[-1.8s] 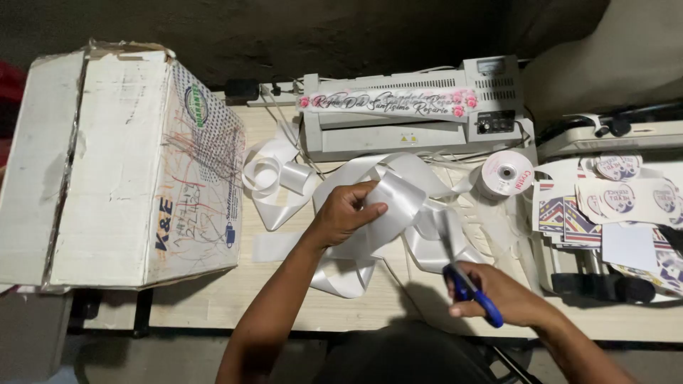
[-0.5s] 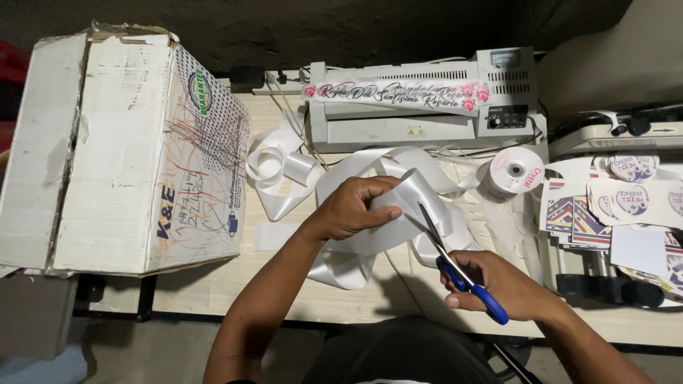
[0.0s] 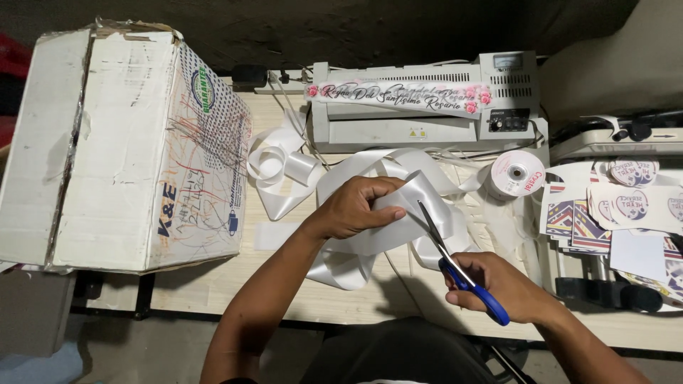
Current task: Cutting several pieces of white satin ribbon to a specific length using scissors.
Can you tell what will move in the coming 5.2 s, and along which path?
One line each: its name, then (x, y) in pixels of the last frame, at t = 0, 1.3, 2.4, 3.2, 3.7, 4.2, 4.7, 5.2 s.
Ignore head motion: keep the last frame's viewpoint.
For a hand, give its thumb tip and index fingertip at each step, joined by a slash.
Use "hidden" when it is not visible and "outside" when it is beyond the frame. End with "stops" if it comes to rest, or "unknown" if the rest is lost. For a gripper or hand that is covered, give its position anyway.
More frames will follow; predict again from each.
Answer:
long white satin ribbon: (414, 205) (416, 205) (418, 207) (420, 210) (420, 214) stops
left hand: (402, 215)/(409, 207) (408, 214)/(418, 204) (411, 220)/(416, 214) (417, 223)/(425, 215) (417, 229)/(418, 225) (416, 232)/(407, 237) (417, 239)/(415, 239) (413, 237)/(424, 230)
right hand: (447, 301)/(459, 292) (445, 310)/(448, 287) (443, 301)/(449, 291) (437, 294)/(443, 282) (439, 299)/(445, 289) (439, 303)/(446, 291) (435, 297)/(441, 288) (439, 289)/(447, 287)

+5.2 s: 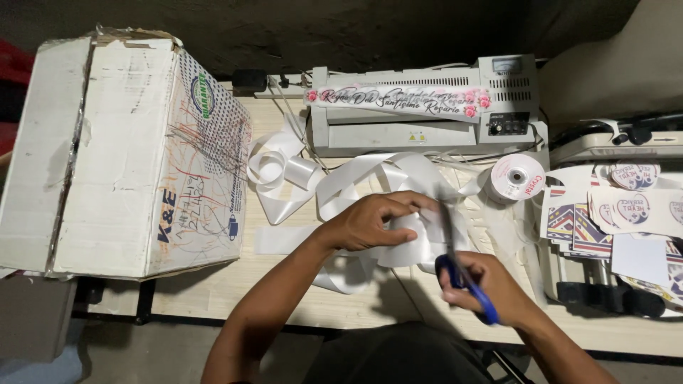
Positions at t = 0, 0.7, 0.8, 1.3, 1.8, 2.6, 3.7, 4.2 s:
blue-handled scissors: (455, 267) (480, 206) (480, 199) (466, 189) (472, 190) (593, 129) (505, 270) (505, 270)
long white satin ribbon: (422, 219) (418, 214) (417, 216) (390, 214) (400, 213) (415, 221) (417, 257) (413, 222)
white satin ribbon strip: (390, 243) (343, 204) (305, 184) (139, 111) (232, 136) (270, 157) stops
white satin ribbon strip: hidden hidden hidden hidden hidden (173, 342) (382, 170) (343, 161)
left hand: (413, 239)/(424, 232) (338, 185)/(337, 178) (291, 139)/(269, 149) (136, 49)/(139, 67) (184, 95)/(169, 68) (170, 222)/(224, 186) (345, 148)/(391, 145) (253, 140)/(276, 132)
right hand: (440, 291)/(449, 288) (453, 218)/(464, 209) (453, 217)/(467, 211) (438, 210)/(450, 201) (444, 216)/(455, 207) (522, 162)/(526, 130) (400, 239)/(424, 175) (435, 182)/(429, 185)

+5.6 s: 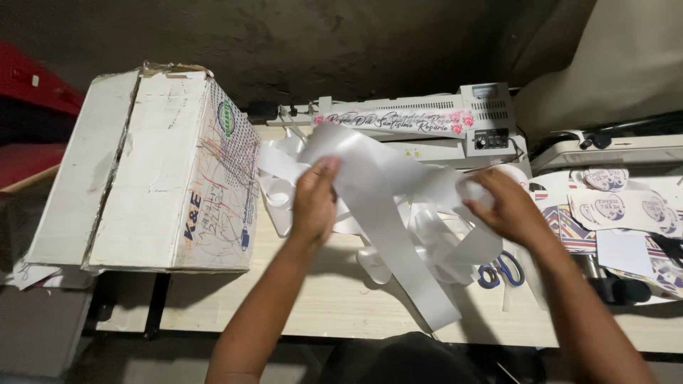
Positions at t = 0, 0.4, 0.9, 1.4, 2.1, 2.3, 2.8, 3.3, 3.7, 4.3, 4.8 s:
long white satin ribbon: (443, 224) (417, 245) (419, 243) (426, 257) (420, 269) (406, 258) (398, 231) (400, 238) (402, 246) (403, 247) (389, 234)
white satin ribbon strip: (379, 213) (393, 208) (372, 193) (365, 236) (397, 249) (388, 244) (390, 210) (395, 218) (395, 225) (395, 228) (348, 175)
left hand: (331, 162)/(345, 162) (387, 207)/(401, 195) (375, 215)/(390, 191) (361, 199)/(350, 213) (392, 251)/(400, 238) (393, 236)/(404, 222) (359, 193)/(369, 173) (385, 210)/(384, 206) (387, 214)/(377, 228) (388, 214)/(384, 214) (273, 103)/(273, 114)
right hand: (463, 203)/(464, 182) (404, 236)/(413, 217) (431, 236)/(439, 235) (438, 236)/(440, 216) (431, 231)/(428, 215) (415, 231)/(418, 213) (421, 201)/(430, 186) (407, 208)/(406, 207) (412, 210)/(415, 210) (419, 213)/(419, 212) (417, 267)/(407, 237)

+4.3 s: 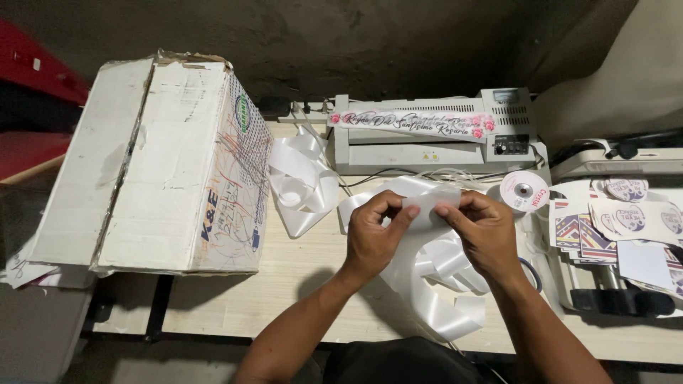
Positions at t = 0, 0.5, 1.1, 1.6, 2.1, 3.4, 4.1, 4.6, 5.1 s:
long white satin ribbon: (429, 243) (416, 229) (415, 225) (425, 228) (410, 228) (416, 226) (426, 230) stops
white satin ribbon strip: (422, 224) (375, 168) (360, 173) (350, 181) (352, 191) (306, 184) (303, 188) (303, 190) (381, 251)
left hand: (418, 209)/(412, 210) (305, 90)/(305, 101) (231, 111)/(239, 116) (210, 115)/(215, 115) (205, 124)/(210, 128) (85, 137)/(93, 135) (74, 150)/(79, 144) (72, 152)/(75, 145) (279, 234)/(278, 227)
right hand: (445, 209)/(444, 209) (439, 264)/(428, 234) (482, 229)/(481, 236) (476, 245)/(467, 222) (472, 253)/(482, 245) (491, 217)/(485, 221) (487, 219)/(485, 203) (491, 217)/(488, 203) (492, 230)/(476, 193)

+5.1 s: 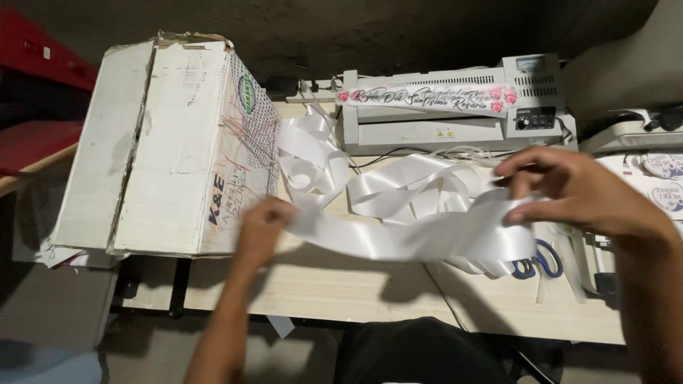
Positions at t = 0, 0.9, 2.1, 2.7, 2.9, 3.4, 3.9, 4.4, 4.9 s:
blue-handled scissors: (533, 254) (533, 254) (493, 274) (462, 268) stops
white satin ribbon strip: (395, 237) (400, 256) (385, 252) (377, 252) stops
left hand: (292, 219)/(290, 212) (441, 238)/(431, 233) (403, 204)/(411, 195) (411, 214)/(419, 202) (411, 214)/(420, 201) (411, 212)/(420, 202) (418, 216)/(429, 210) stops
right hand: (515, 216)/(500, 176) (441, 222)/(424, 187) (492, 305)/(482, 283) (454, 305)/(460, 291) (455, 303)/(460, 289) (456, 297)/(465, 294) (462, 314)/(461, 296) (465, 310)/(462, 294) (458, 302)/(468, 299)

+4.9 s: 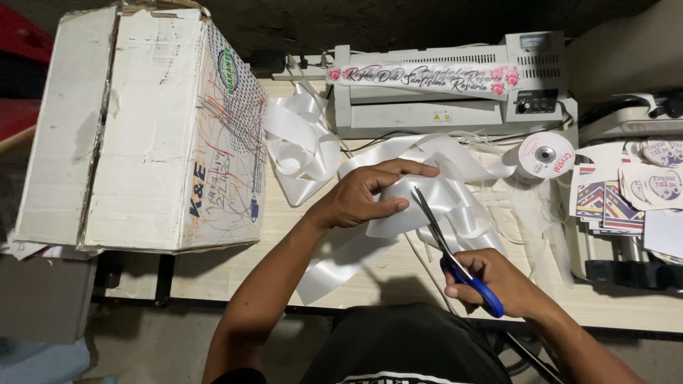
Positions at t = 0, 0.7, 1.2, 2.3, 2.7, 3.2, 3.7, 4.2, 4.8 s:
blue-handled scissors: (451, 259) (448, 258) (446, 258) (527, 228) (508, 242) stops
long white satin ribbon: (435, 195) (438, 197) (438, 199) (445, 200) (441, 195) (410, 200) (389, 200) (411, 196) (440, 189)
white satin ribbon strip: (363, 243) (363, 245) (365, 249) (364, 240) (371, 241) (266, 123) (220, 74) (193, 86) (296, 215)
left hand: (407, 207)/(419, 203) (410, 219)/(415, 218) (415, 227)/(414, 230) (382, 207)/(393, 203) (398, 220)/(408, 218) (234, 47)/(220, 48) (173, 29)/(192, 53) (154, 48)/(158, 25) (312, 187)/(330, 198)
right hand: (446, 293)/(456, 289) (441, 292)/(448, 286) (437, 289)/(446, 286) (522, 247)/(536, 233) (453, 229)/(471, 186) (441, 197)/(431, 179) (414, 173)/(407, 158) (449, 166)/(451, 147) (483, 136)/(501, 134)

